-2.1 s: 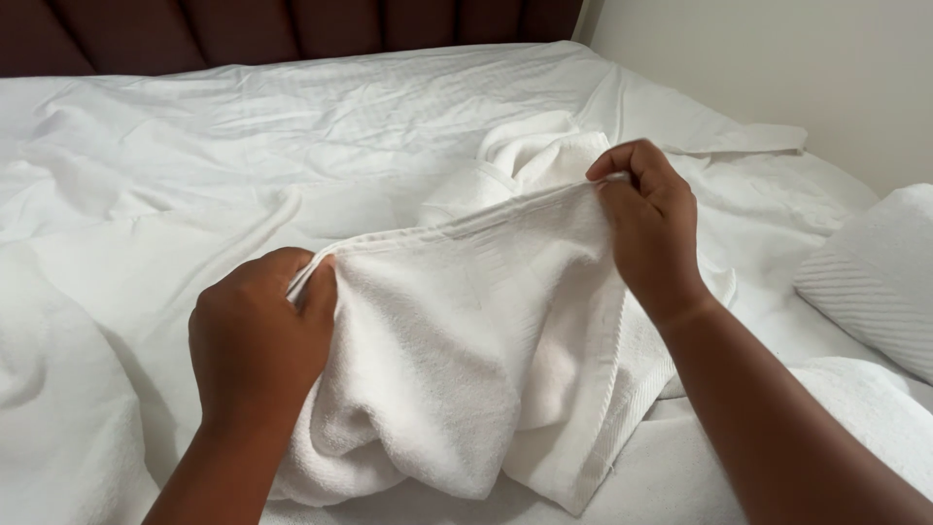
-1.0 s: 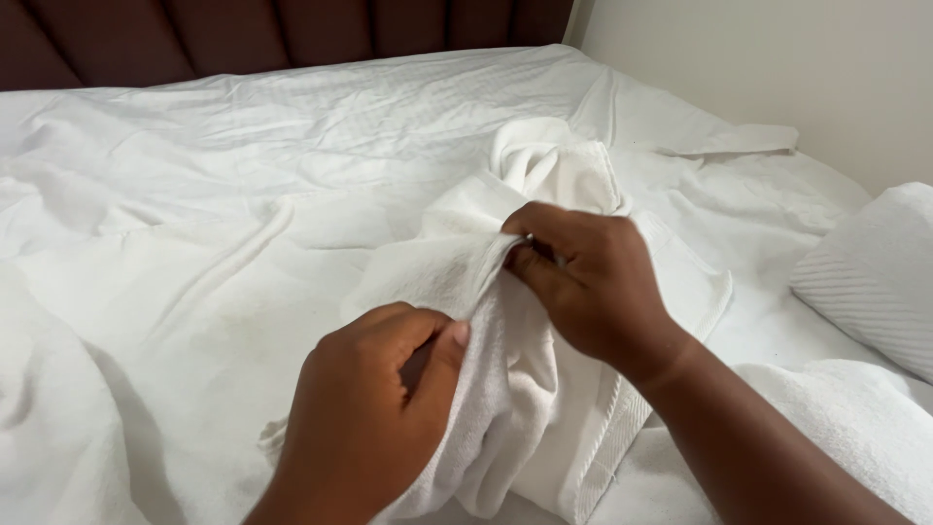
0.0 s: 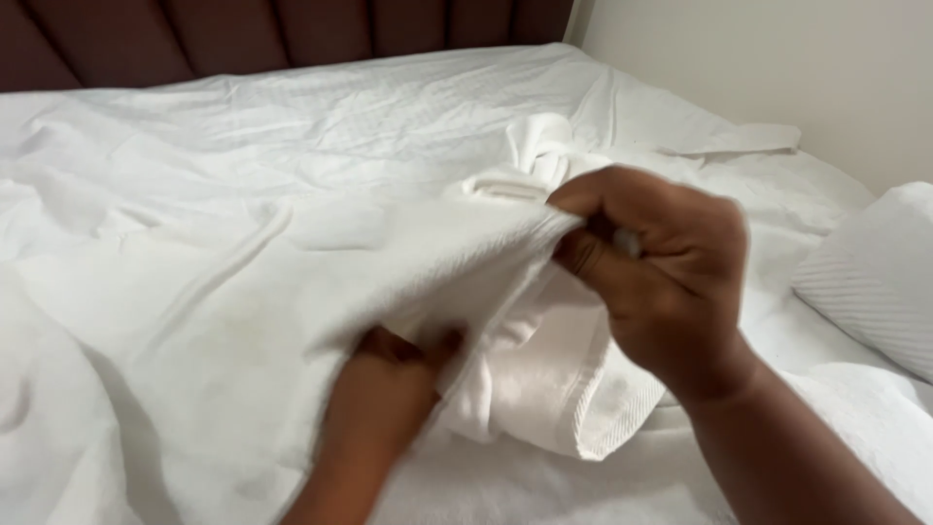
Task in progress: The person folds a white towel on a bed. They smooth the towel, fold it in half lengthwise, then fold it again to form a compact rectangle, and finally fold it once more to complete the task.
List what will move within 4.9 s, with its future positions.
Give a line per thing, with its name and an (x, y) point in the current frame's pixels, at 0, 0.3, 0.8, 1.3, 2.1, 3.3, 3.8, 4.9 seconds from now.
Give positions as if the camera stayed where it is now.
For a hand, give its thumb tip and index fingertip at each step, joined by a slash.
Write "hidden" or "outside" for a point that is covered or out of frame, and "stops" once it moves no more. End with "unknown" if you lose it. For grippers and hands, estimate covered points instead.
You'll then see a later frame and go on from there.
white towel: (488, 299) (466, 304) (492, 301) (474, 293) (485, 324) (448, 183) (478, 213) (441, 221)
left hand: (415, 501)/(400, 468) (378, 385)/(367, 366) (304, 293)/(242, 277) (183, 274)/(123, 258) (215, 231)/(198, 228) (297, 270)/(245, 262) (406, 371)/(422, 374) (410, 368)/(352, 298)
right hand: (546, 234)/(549, 223) (570, 210)/(575, 203) (606, 191)/(624, 196) (639, 195)/(657, 204) (559, 295)/(537, 295) (486, 241)/(501, 235) (410, 399)/(419, 401) (446, 392)/(416, 358)

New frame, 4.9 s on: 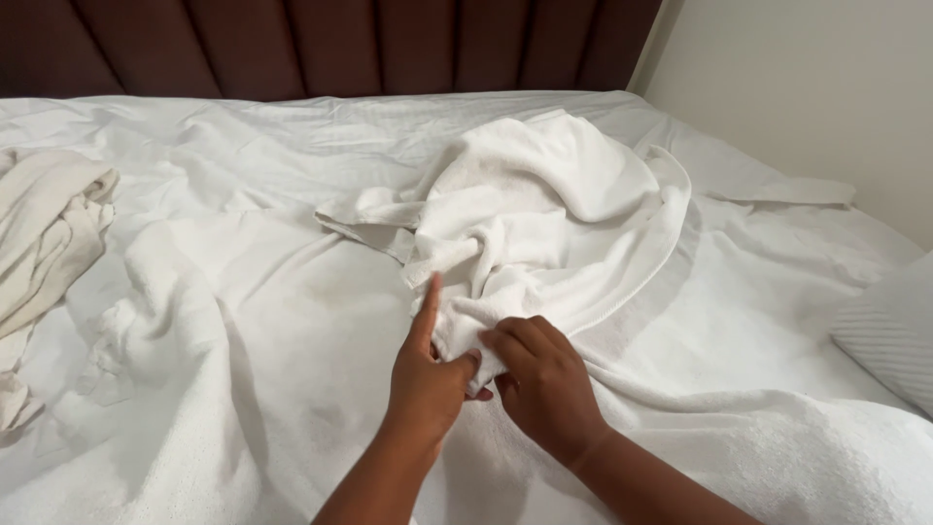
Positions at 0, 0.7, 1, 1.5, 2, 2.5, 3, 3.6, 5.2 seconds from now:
white towel: (518, 233) (531, 234) (528, 222) (523, 225) (517, 214) (511, 216) (510, 214) (510, 221) (518, 231)
left hand: (479, 348)/(436, 287) (417, 311)/(429, 298) (425, 311)/(438, 301) (381, 302)/(399, 299) (381, 318)/(400, 311) (401, 331)/(419, 315) (415, 302)/(421, 279) (425, 338)/(429, 308) (435, 412)/(422, 352)
right hand: (503, 376)/(483, 342) (581, 314)/(585, 305) (565, 252)/(559, 266) (521, 344)/(534, 289) (519, 299)/(544, 245) (525, 284)/(535, 266) (537, 284)/(559, 274) (557, 264)/(533, 266) (604, 265)/(600, 271)

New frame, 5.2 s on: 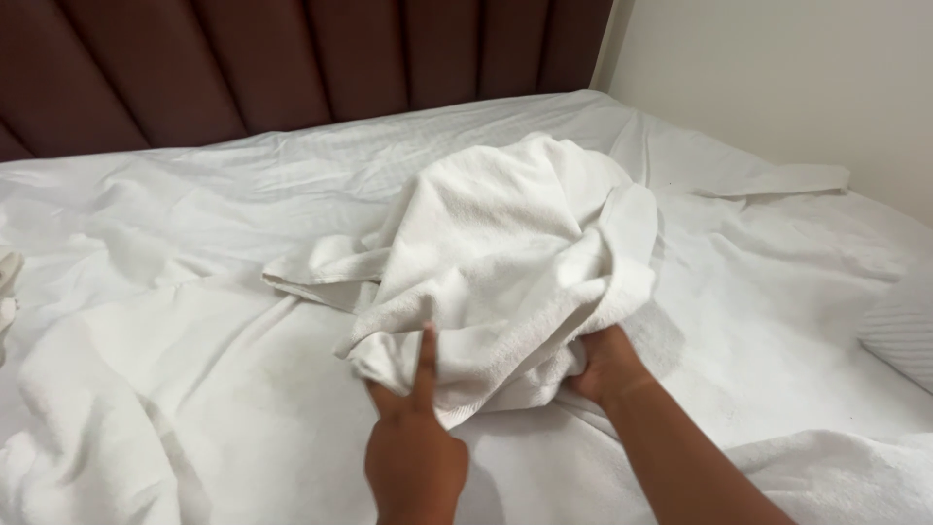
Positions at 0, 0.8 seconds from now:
white towel: (496, 270) (474, 238)
left hand: (428, 511)/(404, 437) (329, 281)/(306, 268)
right hand: (599, 294)/(594, 295) (519, 303)/(541, 287)

